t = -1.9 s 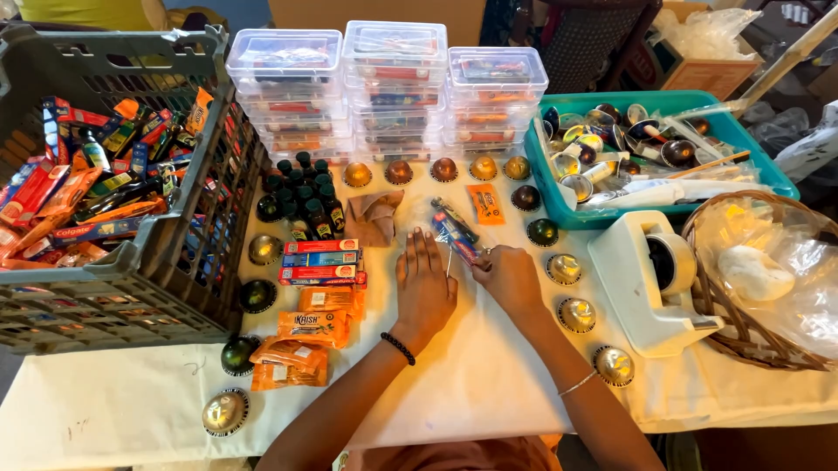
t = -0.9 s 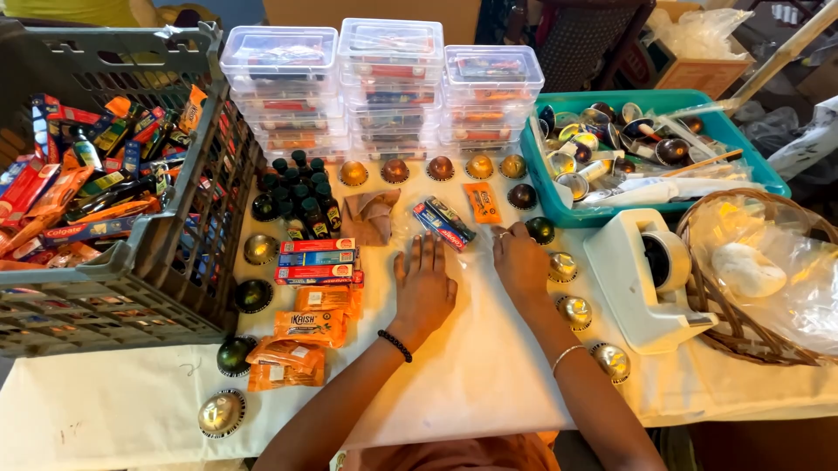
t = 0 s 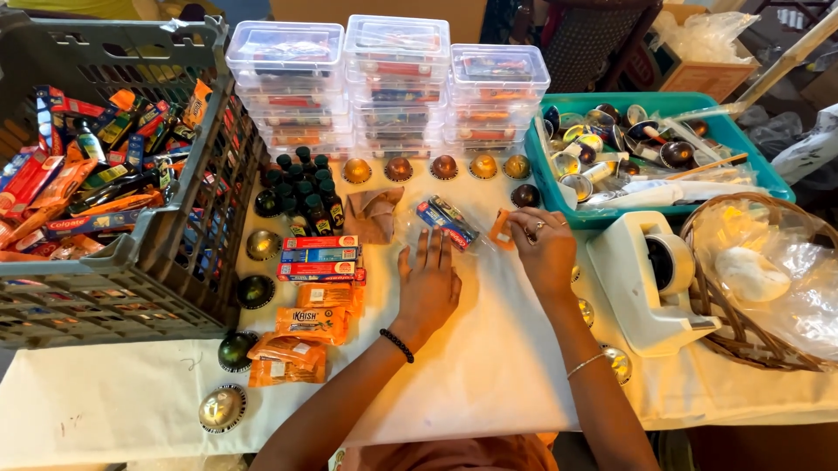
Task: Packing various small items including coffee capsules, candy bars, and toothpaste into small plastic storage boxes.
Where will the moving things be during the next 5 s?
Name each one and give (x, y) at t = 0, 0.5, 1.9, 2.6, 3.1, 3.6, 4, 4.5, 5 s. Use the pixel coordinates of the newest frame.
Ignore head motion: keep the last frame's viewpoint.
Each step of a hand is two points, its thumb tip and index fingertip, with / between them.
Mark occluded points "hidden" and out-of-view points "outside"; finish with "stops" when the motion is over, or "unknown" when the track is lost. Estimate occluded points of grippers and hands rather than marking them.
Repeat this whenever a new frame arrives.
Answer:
clear plastic pouch with toothpaste and small bottle: (445, 226) (445, 228) (439, 226) (442, 227) (441, 226) (442, 229) (442, 229) (451, 252) (456, 256)
small orange sachet: (504, 229) (506, 243) hidden (414, 227) (414, 227) (420, 227) (424, 234) (438, 266) (430, 268)
left hand: (452, 273)/(442, 235) (456, 268)/(443, 235) (452, 265)/(440, 235) (451, 265)/(441, 239) (452, 267)/(443, 241) (415, 255)/(421, 238) (434, 274)/(440, 269) (475, 318)/(483, 311) (471, 305)/(468, 300)
right hand: (513, 223)/(513, 215) (512, 246)/(508, 233) (464, 270)/(460, 267) (456, 275)/(461, 269) (455, 277)/(466, 277) (490, 251)/(493, 252) (494, 254)/(482, 252) (514, 240)/(495, 226) (477, 274)/(466, 250)

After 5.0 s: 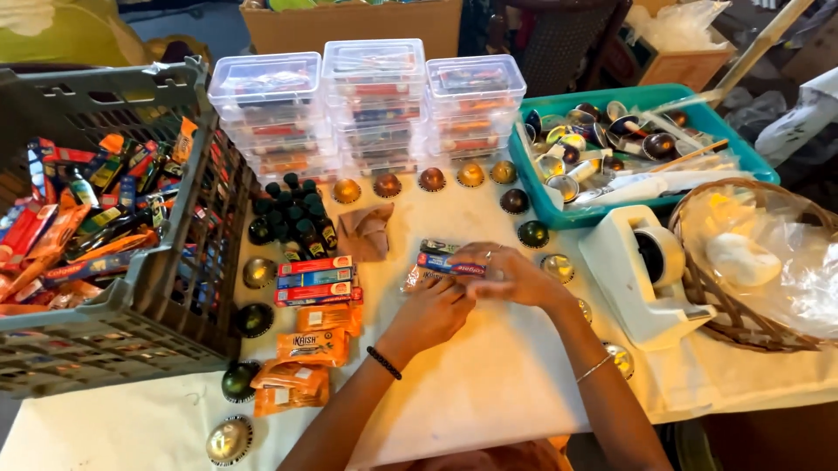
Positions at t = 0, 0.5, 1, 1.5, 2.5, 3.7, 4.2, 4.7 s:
clear plastic pouch with toothpaste and small bottle: (448, 266) (464, 263) (462, 283) (462, 300) (466, 301) (462, 301) (450, 249) (465, 251)
small orange sachet: (424, 280) (438, 271) (450, 263) (454, 285) (455, 282) (446, 286) (429, 248) (448, 252)
left hand: (469, 312)/(465, 307) (442, 272)/(437, 255) (434, 259)/(453, 258) (437, 272)/(449, 274) (438, 284)/(451, 273) (437, 275)/(449, 268) (412, 259)/(417, 239) (441, 270)/(436, 244)
right hand: (470, 281)/(457, 259) (484, 265)/(472, 256) (485, 257)/(479, 260) (483, 267)/(471, 262) (487, 271)/(474, 274) (474, 285)/(462, 281) (473, 250)/(466, 237) (464, 257)/(462, 247)

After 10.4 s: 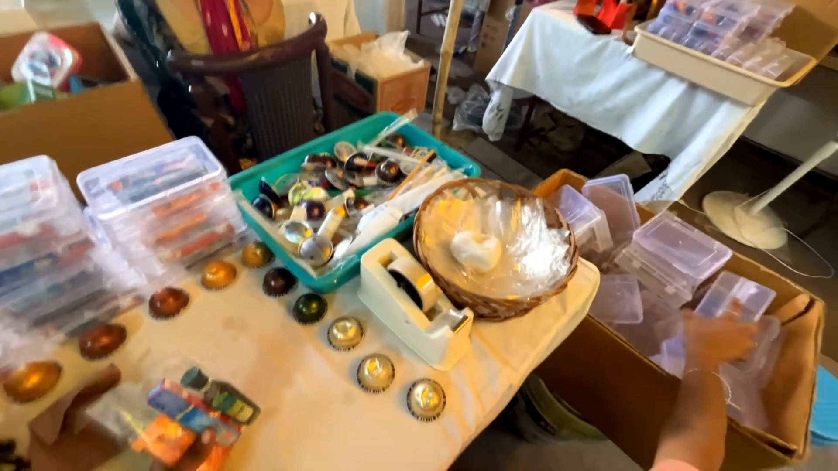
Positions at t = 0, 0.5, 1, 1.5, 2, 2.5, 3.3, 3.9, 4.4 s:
clear plastic pouch with toothpaste and small bottle: hidden hidden hidden (182, 406) (55, 465) (36, 463) (14, 456) outside outside
small orange sachet: hidden hidden hidden (172, 427) outside outside outside outside hidden
clear plastic box with hinged lid: (733, 304) (783, 301) (773, 330) (791, 237) (247, 340) (196, 440) (209, 436) (206, 386) (201, 410)
right hand: (691, 326)/(740, 309) (816, 359)/(790, 330) (837, 385)/(820, 348) outside (298, 371)/(311, 324) (255, 391)/(236, 367) (256, 410)/(259, 375) (256, 389)/(264, 367) (268, 421)/(257, 416)

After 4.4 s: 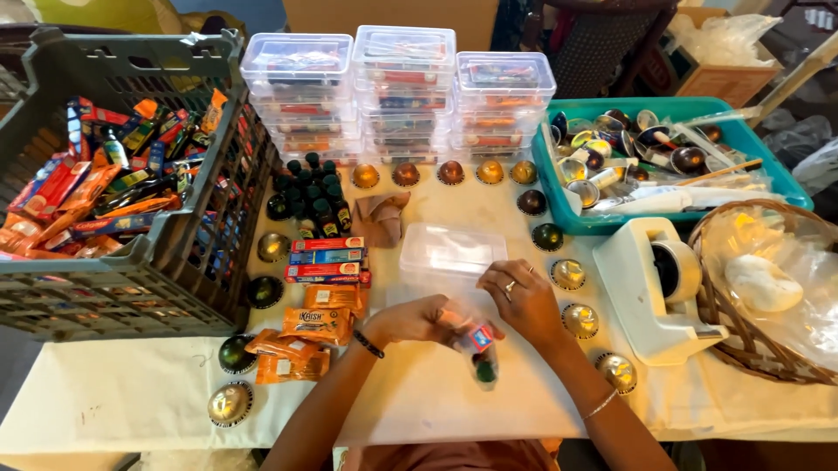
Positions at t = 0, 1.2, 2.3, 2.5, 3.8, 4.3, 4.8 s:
clear plastic pouch with toothpaste and small bottle: (474, 343) (369, 262) (430, 256) (426, 252) (455, 246) (495, 268) (491, 278)
small orange sachet: hidden hidden (412, 268) (409, 264) (430, 252) hidden hidden
clear plastic box with hinged lid: (453, 255) (453, 279) (468, 278) (472, 268) (464, 284) (474, 267) (474, 267)
left hand: (465, 341)/(489, 338) (384, 283)/(429, 257) (431, 275)/(447, 249) (430, 269)/(445, 244) (450, 266)/(455, 237) (468, 277)/(476, 258) (469, 310)/(498, 265)
right hand: (487, 291)/(484, 283) (460, 308)/(457, 265) (481, 283)/(483, 247) (474, 302)/(474, 294) (448, 331)/(453, 317) unknown

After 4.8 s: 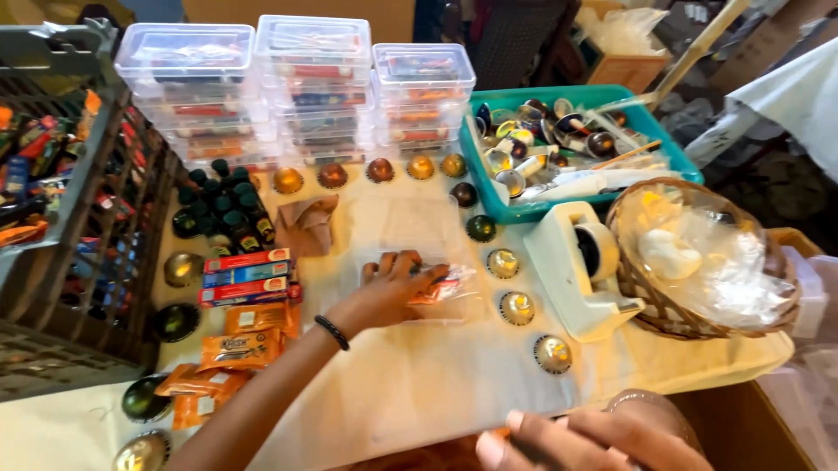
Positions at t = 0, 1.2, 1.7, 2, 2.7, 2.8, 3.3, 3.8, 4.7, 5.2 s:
clear plastic pouch with toothpaste and small bottle: (433, 280) (404, 271) stops
clear plastic box with hinged lid: (419, 277) (419, 277) (401, 267) (407, 275) (407, 273) (407, 276) (400, 274) (400, 279) (393, 278) (386, 282)
left hand: (416, 313)/(441, 264) (422, 296)/(445, 288) (348, 232)/(345, 221) (333, 234)/(366, 230) (391, 269)/(379, 247) (398, 275)/(382, 246) (409, 279)/(378, 249) (398, 297)/(382, 260) (390, 314)/(381, 264) (387, 314)/(374, 263)
right hand: outside/(556, 458) (528, 332)/(506, 270) (433, 224)/(458, 197) (464, 215)/(448, 229) (438, 257)/(426, 238) (434, 267)/(429, 237) (415, 273)/(414, 257) (411, 290)/(407, 259) (413, 328)/(398, 267) (415, 323)/(385, 283)

